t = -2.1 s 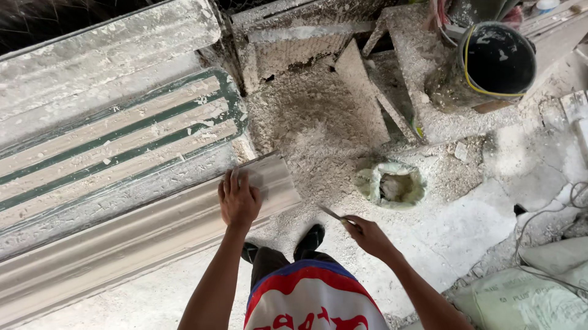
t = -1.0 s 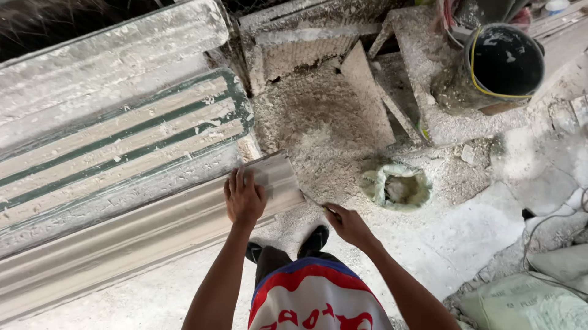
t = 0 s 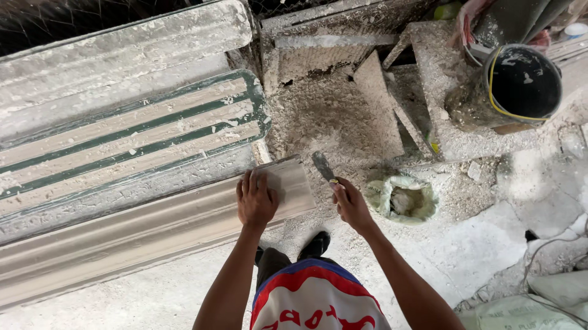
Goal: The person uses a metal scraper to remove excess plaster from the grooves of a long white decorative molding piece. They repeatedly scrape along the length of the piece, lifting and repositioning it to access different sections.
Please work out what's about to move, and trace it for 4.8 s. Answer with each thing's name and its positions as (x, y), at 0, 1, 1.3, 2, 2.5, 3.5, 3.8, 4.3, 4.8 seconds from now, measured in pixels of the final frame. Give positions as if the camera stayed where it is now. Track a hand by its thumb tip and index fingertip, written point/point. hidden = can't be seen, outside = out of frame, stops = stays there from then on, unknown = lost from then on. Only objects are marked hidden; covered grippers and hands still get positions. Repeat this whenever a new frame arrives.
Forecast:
metal scraper: (326, 171) (348, 178) (225, 243) outside outside outside outside outside outside
long white plaster molding: (154, 231) (77, 228) stops
left hand: (269, 188)/(263, 173) (260, 203)/(256, 190) (216, 292)/(230, 278) outside outside outside outside outside outside
right hand: (337, 188)/(331, 182) (347, 189)/(349, 192) (238, 262)/(240, 249) outside outside outside outside outside outside

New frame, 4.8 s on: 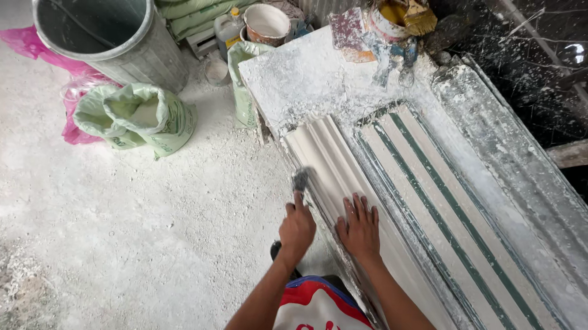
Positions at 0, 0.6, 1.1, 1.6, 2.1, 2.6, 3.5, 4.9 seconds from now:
metal scraper: (300, 183) (286, 141) (325, 248) (339, 250) (341, 234) (376, 290) outside outside
left hand: (304, 199)/(291, 184) (293, 155)/(284, 142) (317, 268)/(315, 252) (323, 250)/(330, 247) (319, 231)/(323, 232) (355, 287)/(360, 289) outside outside
right hand: (341, 218)/(347, 198) (344, 214)/(350, 196) (357, 232)/(365, 213) outside (379, 320)/(375, 310) (371, 326)/(363, 311) outside outside

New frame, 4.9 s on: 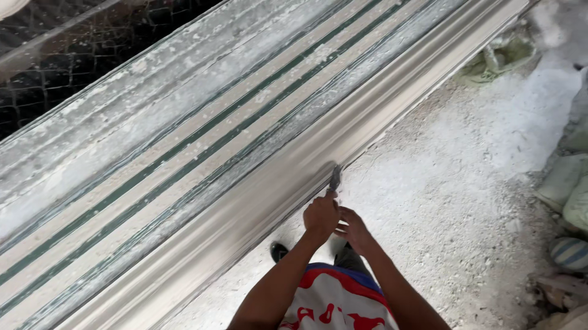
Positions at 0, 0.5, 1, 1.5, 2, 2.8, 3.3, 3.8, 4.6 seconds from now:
metal scraper: (334, 182) (366, 158) (351, 167) (368, 157) (397, 137) (430, 114) (447, 101) (454, 98) (487, 69)
left hand: (333, 203)/(333, 198) (368, 178)/(366, 172) (352, 188)/(352, 179) (371, 178)/(371, 172) (400, 156)/(398, 150) (434, 128)/(432, 124) (451, 117)/(449, 112) (459, 114)/(456, 109) (493, 86)/(491, 82)
right hand: (345, 213)/(339, 209) (386, 182)/(376, 181) (397, 165)/(386, 167) (425, 168)/(419, 165) (430, 147)/(419, 149) (463, 111)/(450, 117) (480, 114)/(467, 118) (478, 107)/(464, 112) (501, 77)/(485, 86)

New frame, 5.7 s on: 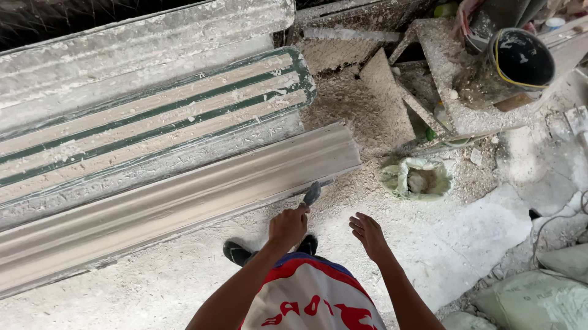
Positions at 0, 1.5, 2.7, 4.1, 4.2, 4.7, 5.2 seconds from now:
metal scraper: (311, 196) (343, 177) (338, 185) outside outside outside outside
left hand: (310, 213)/(313, 209) (333, 197)/(336, 193) (337, 199)/(336, 197) outside outside outside outside
right hand: (362, 217)/(355, 213) (378, 220)/(371, 215) (375, 221)/(368, 217) outside/(184, 329) outside outside outside

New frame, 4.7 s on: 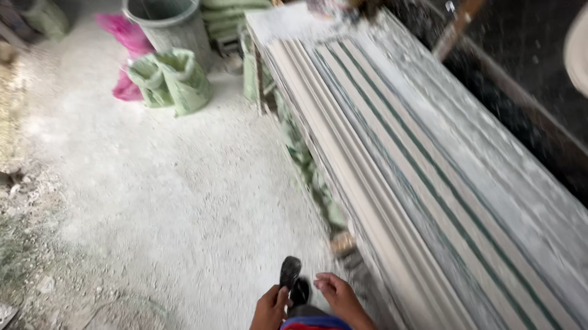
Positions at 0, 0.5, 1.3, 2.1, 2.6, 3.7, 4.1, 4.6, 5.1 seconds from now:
metal scraper: (288, 276) (256, 185) (246, 39) (252, 26) (252, 29) (255, 30) (250, 27) (255, 29) (253, 22)
left hand: (285, 287)/(290, 294) (258, 187)/(263, 193) (239, 43)/(240, 43) (243, 30)/(246, 26) (245, 34)/(249, 31) (246, 35)/(251, 34) (244, 30)/(247, 27) (243, 31)/(247, 31) (244, 26)/(248, 24)
right hand: (320, 280)/(316, 274) (303, 171)/(301, 171) (278, 71)/(279, 74) (261, 24)/(263, 32) (265, 17)/(262, 27) (267, 24)/(266, 31) (269, 25)/(266, 30) (267, 18)/(269, 19) (265, 18)/(267, 19)

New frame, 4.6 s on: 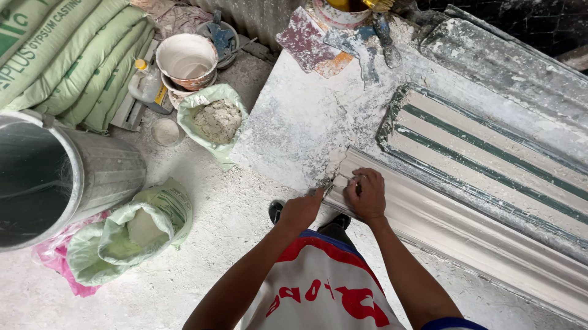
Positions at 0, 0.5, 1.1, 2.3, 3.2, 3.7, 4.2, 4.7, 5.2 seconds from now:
left hand: (315, 205)/(317, 198) (324, 207)/(324, 198) (321, 203)/(321, 195) (321, 201)/(322, 194) (328, 204)/(327, 194) (331, 195)/(330, 192) (319, 206)/(322, 196) (324, 200)/(327, 190) (321, 199)/(322, 191)
right hand: (353, 184)/(356, 183) (350, 184)/(352, 183) (347, 184)/(353, 185) (351, 182)/(355, 180) (350, 181)/(354, 181) (351, 179)/(354, 177) (349, 184)/(351, 184) (347, 181)/(350, 181) (342, 190)/(348, 193)

